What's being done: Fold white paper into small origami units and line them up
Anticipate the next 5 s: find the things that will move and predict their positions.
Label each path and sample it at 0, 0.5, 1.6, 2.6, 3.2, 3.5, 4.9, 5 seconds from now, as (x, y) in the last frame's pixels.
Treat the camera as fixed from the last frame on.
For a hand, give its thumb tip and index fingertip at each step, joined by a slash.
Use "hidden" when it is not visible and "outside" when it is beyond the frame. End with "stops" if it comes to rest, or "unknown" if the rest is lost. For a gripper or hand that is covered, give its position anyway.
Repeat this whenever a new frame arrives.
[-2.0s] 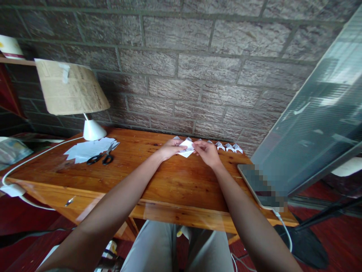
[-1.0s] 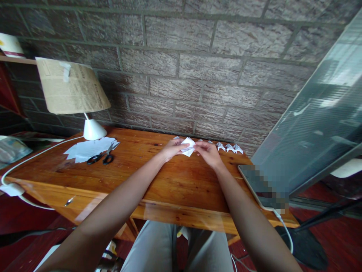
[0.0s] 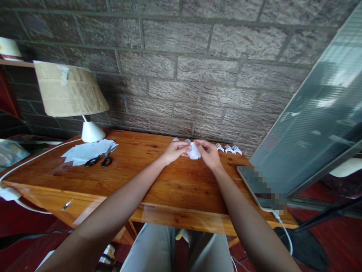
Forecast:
white folded origami paper: (194, 151) (193, 151) (189, 150) (188, 150) (187, 150) (187, 151) (190, 146) (189, 146)
right hand: (195, 143)/(193, 142) (194, 144)/(195, 143) (187, 152)/(191, 144) (187, 149)/(188, 151) (186, 151)/(187, 153) (187, 148)/(187, 153) (192, 145)/(192, 146) (192, 145)/(191, 146)

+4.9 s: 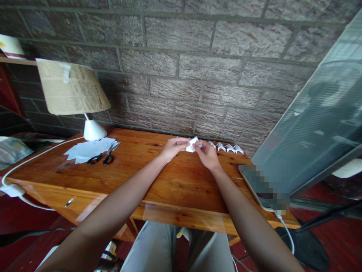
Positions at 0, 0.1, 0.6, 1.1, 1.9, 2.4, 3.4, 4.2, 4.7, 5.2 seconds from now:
right hand: (194, 144)/(193, 145) (193, 144)/(193, 145) (193, 145)/(192, 146) (190, 146)/(191, 147) (188, 150)/(188, 152) (190, 146)/(195, 141) (187, 148)/(189, 149) (190, 146)/(190, 149) (193, 143)/(195, 142) (193, 144)/(192, 144)

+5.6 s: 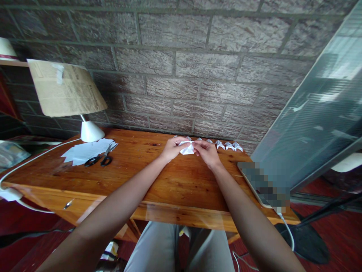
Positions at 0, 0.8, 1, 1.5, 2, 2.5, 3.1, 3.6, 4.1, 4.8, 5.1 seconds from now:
left hand: (191, 144)/(190, 142) (191, 143)/(190, 142) (192, 144)/(190, 142) (190, 141)/(189, 143) (188, 139)/(190, 143) (188, 140)/(187, 146) (190, 141)/(189, 145) (193, 151)/(192, 146) (193, 147)/(189, 147) (190, 145)/(190, 145) (190, 144)/(190, 146)

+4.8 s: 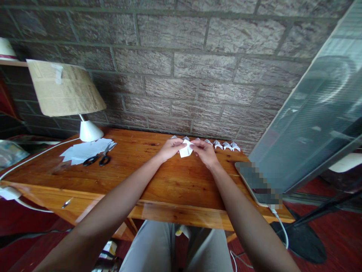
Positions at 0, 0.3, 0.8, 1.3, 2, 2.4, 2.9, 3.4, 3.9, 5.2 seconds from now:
white folded origami paper: (186, 149) (187, 150) (184, 148) (187, 145) (185, 146) (185, 146) (183, 146) (182, 147) (188, 144) (189, 139)
left hand: (187, 144)/(187, 144) (187, 143)/(187, 145) (186, 141)/(185, 143) (183, 137)/(187, 140) (185, 138)/(187, 139) (188, 142)/(187, 143) (187, 141)/(185, 144) (182, 136)/(183, 142) (187, 143)/(188, 143) (186, 141)/(185, 135)
right hand: (189, 145)/(190, 143) (189, 145)/(190, 142) (186, 147)/(188, 150) (192, 141)/(193, 142) (188, 144)/(188, 145) (188, 144)/(188, 144) (189, 143)/(188, 141) (187, 142)/(187, 143) (192, 141)/(192, 141) (193, 139)/(195, 140)

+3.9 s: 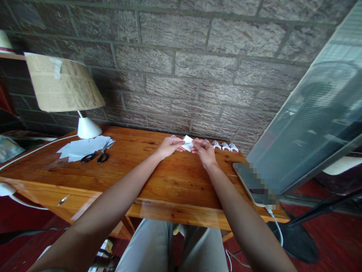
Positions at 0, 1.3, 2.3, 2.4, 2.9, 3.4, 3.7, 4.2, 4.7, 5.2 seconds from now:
left hand: (187, 143)/(188, 143) (187, 141)/(186, 135) (186, 140)/(185, 136) (186, 140)/(186, 136) (185, 138)/(184, 132) (184, 137)/(186, 136) (184, 138)/(186, 136) (187, 140)/(188, 137) (189, 144)/(190, 143) (190, 144)/(190, 143)
right hand: (192, 141)/(193, 141) (193, 139)/(195, 140) (190, 144)/(190, 139) (190, 144)/(190, 139) (189, 144)/(189, 140) (187, 147)/(184, 144) (187, 148)/(183, 145) (190, 143)/(190, 139) (193, 141)/(190, 142) (192, 143)/(189, 143)

